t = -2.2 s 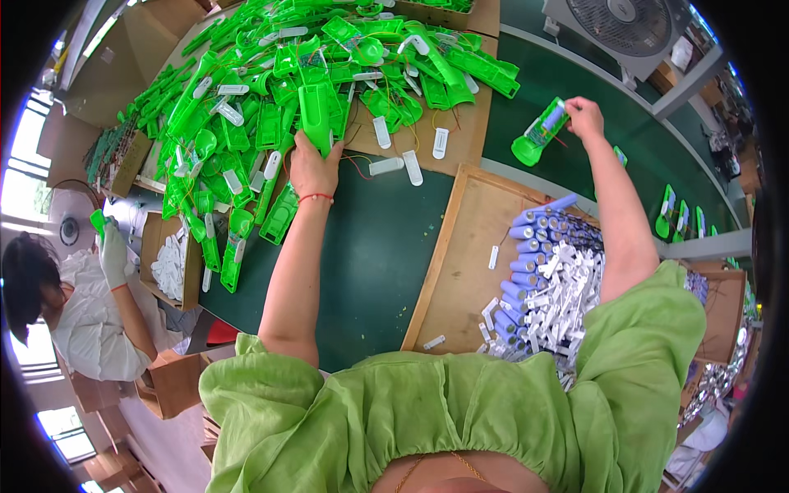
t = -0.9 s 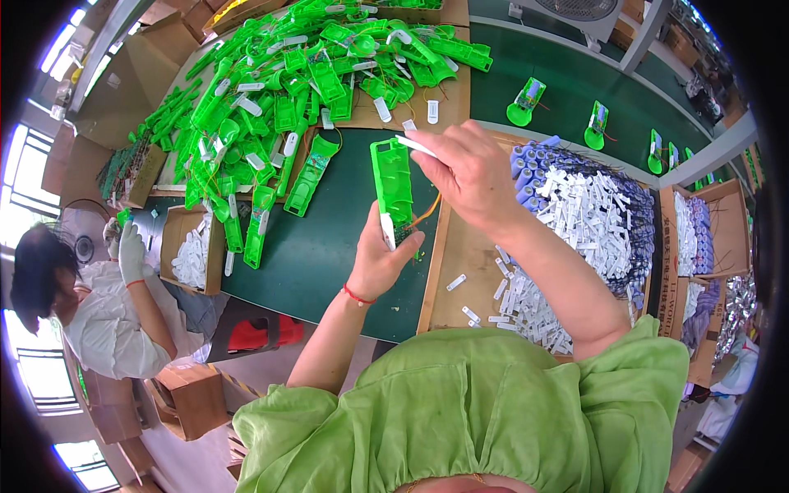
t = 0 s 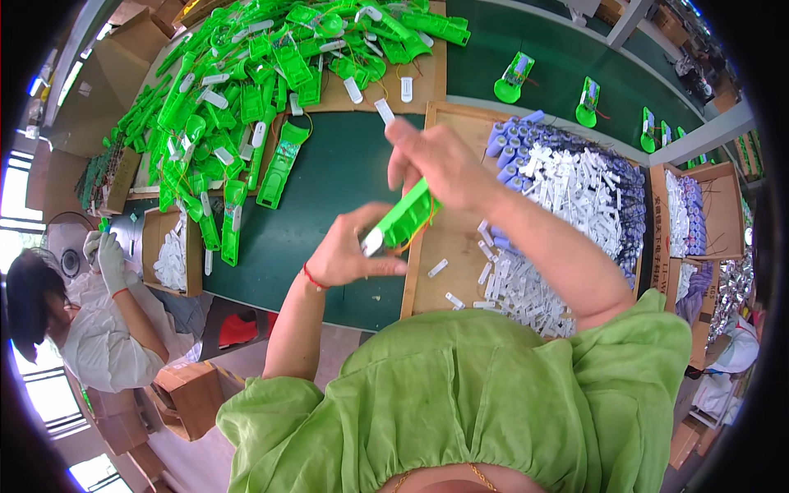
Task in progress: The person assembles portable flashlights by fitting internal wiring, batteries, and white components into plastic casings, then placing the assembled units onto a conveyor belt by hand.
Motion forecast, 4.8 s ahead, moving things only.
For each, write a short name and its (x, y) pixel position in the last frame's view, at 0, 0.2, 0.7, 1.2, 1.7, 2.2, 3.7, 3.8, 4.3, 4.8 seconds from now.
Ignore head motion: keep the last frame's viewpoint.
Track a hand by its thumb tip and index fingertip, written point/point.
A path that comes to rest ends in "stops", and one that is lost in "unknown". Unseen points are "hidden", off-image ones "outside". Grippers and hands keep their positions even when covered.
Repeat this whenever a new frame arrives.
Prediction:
green flashlight casing: (404, 217) (372, 163) (377, 151) (356, 161) (396, 161) (399, 219) (412, 207) (415, 205) (427, 196) (489, 52)
purple cylindrical battery: hidden hidden hidden hidden (414, 148) (403, 202) (416, 186) (420, 185) (434, 173) (505, 35)
small white plastic clip: hidden hidden hidden hidden hidden hidden (412, 153) (415, 153) (438, 141) hidden
left hand: (412, 271)/(402, 224) (400, 205)/(386, 163) (378, 167)/(370, 146) (359, 163)/(358, 152) (408, 180)/(395, 147) (398, 204)/(407, 201) (426, 199)/(419, 189) (430, 200)/(423, 192) (445, 189)/(433, 190) (280, 183)/(298, 182)
right hand: (392, 132)/(403, 186) (429, 79)/(425, 103) (384, 186)/(396, 185) (483, 158)/(484, 155) (404, 155)/(420, 125) (395, 183)/(404, 131) (416, 155)/(423, 144) (423, 155)/(430, 143) (442, 141)/(447, 136) (513, 19)/(513, 28)

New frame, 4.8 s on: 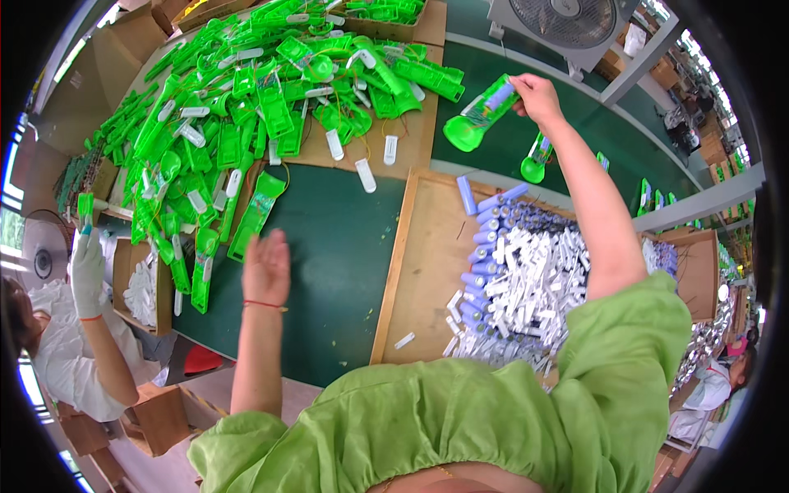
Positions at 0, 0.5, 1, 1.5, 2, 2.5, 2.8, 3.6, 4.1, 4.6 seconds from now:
green flashlight casing: (481, 113) (488, 138) (500, 155) stops
green flashlight casing: (255, 214) (245, 226) (283, 237) (304, 247) (348, 271) (334, 254) (332, 248) (335, 246) (345, 237) (400, 232)
purple cylindrical battery: (499, 96) (496, 127) (514, 169) stops
left hand: (253, 235)/(271, 232) (253, 221)/(260, 220) (267, 231)/(268, 232) (304, 246)/(341, 221) (341, 273)/(362, 255) (358, 276)/(356, 261) (360, 269)/(352, 253) (361, 269)/(357, 240) (370, 278)/(353, 237) (384, 273)/(368, 230)
right hand: (510, 78)/(508, 87) (500, 107)/(507, 102) (325, 285)/(325, 261) (346, 344)/(332, 310) (482, 230)/(472, 218) (413, 316)/(423, 275) (439, 313)/(456, 305) (458, 271)/(483, 248) (472, 231)/(491, 208) (373, 346)/(359, 349)

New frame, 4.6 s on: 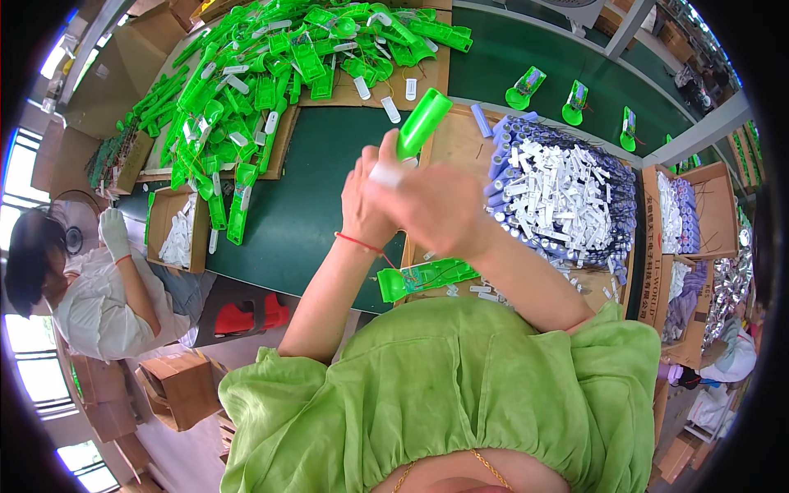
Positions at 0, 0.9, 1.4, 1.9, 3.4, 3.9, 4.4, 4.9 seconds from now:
green flashlight casing: (419, 127) (421, 167) (406, 228) (395, 156) (394, 138) (403, 174) (341, 192) (367, 190)
purple cylindrical battery: hidden hidden hidden hidden (406, 115) (409, 163) (336, 176) (358, 171)
small white plastic clip: hidden (434, 250) (434, 250) (434, 250) (434, 250) (434, 250) (430, 251) (440, 194)
left hand: (409, 177)/(392, 134) (433, 213)/(428, 184) (389, 263)/(382, 251) (421, 198)/(392, 144) (406, 154)/(394, 127) (400, 169)/(409, 164) (328, 176)/(350, 184) (366, 176)/(373, 176)
right hand: (396, 197)/(382, 186) (448, 136)/(432, 116) (407, 168)/(399, 217) (405, 162)/(415, 171) (384, 121)/(418, 106) (414, 125)/(429, 99) (445, 250)/(436, 239) (447, 198)/(440, 190)

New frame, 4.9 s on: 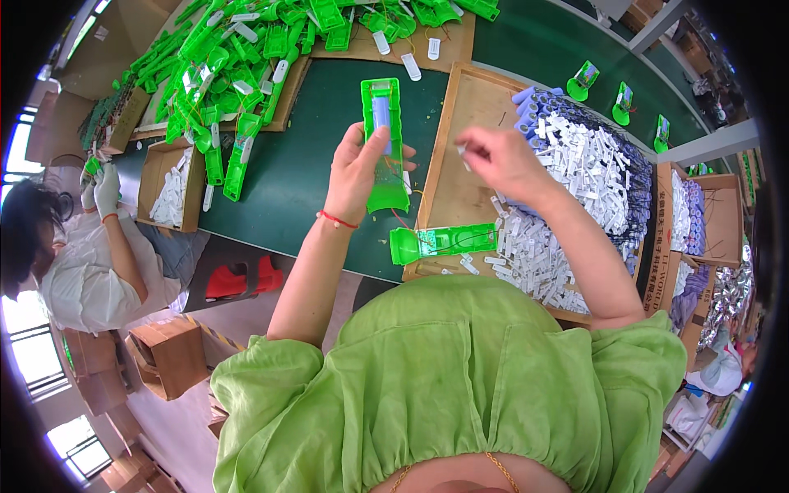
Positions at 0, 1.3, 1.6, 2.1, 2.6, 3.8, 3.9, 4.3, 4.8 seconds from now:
green flashlight casing: (385, 144) (404, 125) (404, 122) (395, 102) (511, 46) (537, 44) stops
green flashlight casing: (443, 242) (443, 242) (443, 242) (443, 242) (447, 249) (410, 128) (416, 167) (419, 136) (432, 150)
purple cylindrical battery: (382, 120) (405, 100) (407, 104) (386, 82) hidden (538, 35) stops
small white plastic clip: (464, 155) (399, 68) (403, 69) (371, 57) hidden hidden hidden hidden hidden
left hand: (386, 129)/(391, 131) (410, 114)/(401, 106) (412, 116)/(399, 108) (382, 88)/(392, 89) (426, 261)/(424, 238) (400, 139)/(403, 130) (407, 142)/(419, 147) (432, 161)/(423, 149) (431, 190)/(424, 170)
right hand: (467, 162)/(460, 152) (426, 153)/(432, 148) (417, 156)/(426, 151) (422, 143)/(426, 142) (518, 60)/(525, 63) (434, 143)/(438, 116) (414, 127)/(412, 95) (470, 117)/(462, 104) (457, 124)/(470, 113)

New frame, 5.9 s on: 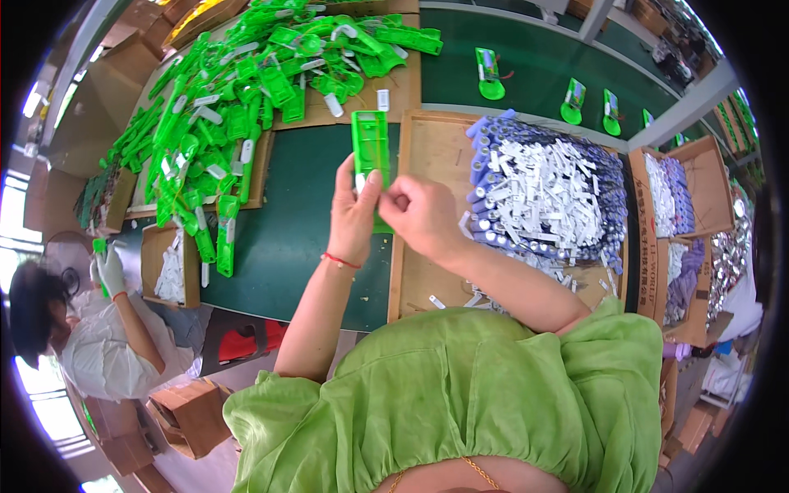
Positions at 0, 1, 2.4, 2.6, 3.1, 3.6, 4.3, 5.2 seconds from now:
green flashlight casing: (372, 163) (380, 182) (355, 224) (364, 224) (387, 219) (444, 69) (469, 83) (469, 83)
green flashlight casing: hidden (300, 176) (300, 176) (300, 176) (300, 176) (300, 176) (317, 151) (283, 143)
purple cylindrical battery: hidden (386, 165) (350, 203) (363, 205) (393, 202) (456, 54) (479, 74) (479, 74)
small white plastic clip: hidden hidden (418, 249) (406, 180) (393, 171) hidden hidden hidden
left hand: (377, 178)/(367, 155) (388, 196)/(379, 166) (353, 216)/(362, 218) (365, 221)/(370, 212) (391, 221)/(388, 205) (312, 200)/(296, 166) (266, 100)/(264, 74) (276, 157)/(288, 154)
right hand: (381, 200)/(394, 204) (370, 165)/(387, 145) (429, 247)/(427, 243) (419, 185)/(420, 181) (395, 171)/(401, 167) (465, 33)/(468, 38) (329, 195)/(312, 174) (375, 241)/(369, 235)

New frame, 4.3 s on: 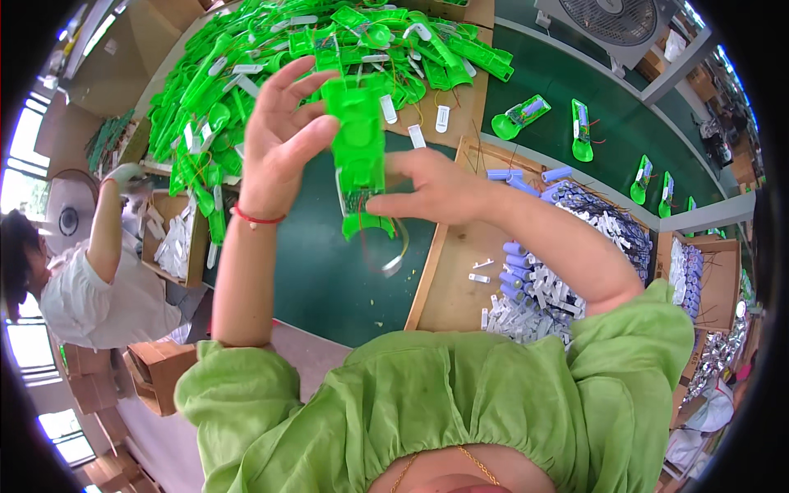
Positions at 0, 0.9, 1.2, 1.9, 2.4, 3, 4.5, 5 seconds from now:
green flashlight casing: (360, 154) (326, 140) (384, 163) (445, 218) (439, 247) (430, 264) (387, 204) (413, 203)
purple cylindrical battery: hidden hidden hidden hidden hidden hidden (486, 181) (474, 215)
left hand: (331, 109)/(330, 67) (326, 176)/(338, 170) (390, 203)/(380, 184) (450, 277)/(438, 246) (437, 316)/(434, 290) (425, 333)/(417, 297) (406, 239)/(407, 223) (423, 235)/(417, 206)
right hand: (375, 229)/(358, 193) (412, 286)/(405, 275) (475, 231)/(474, 197) (444, 204)/(459, 159) (464, 211)/(449, 245) (429, 250)/(431, 267) (492, 196)/(492, 194) (444, 221)/(477, 194)

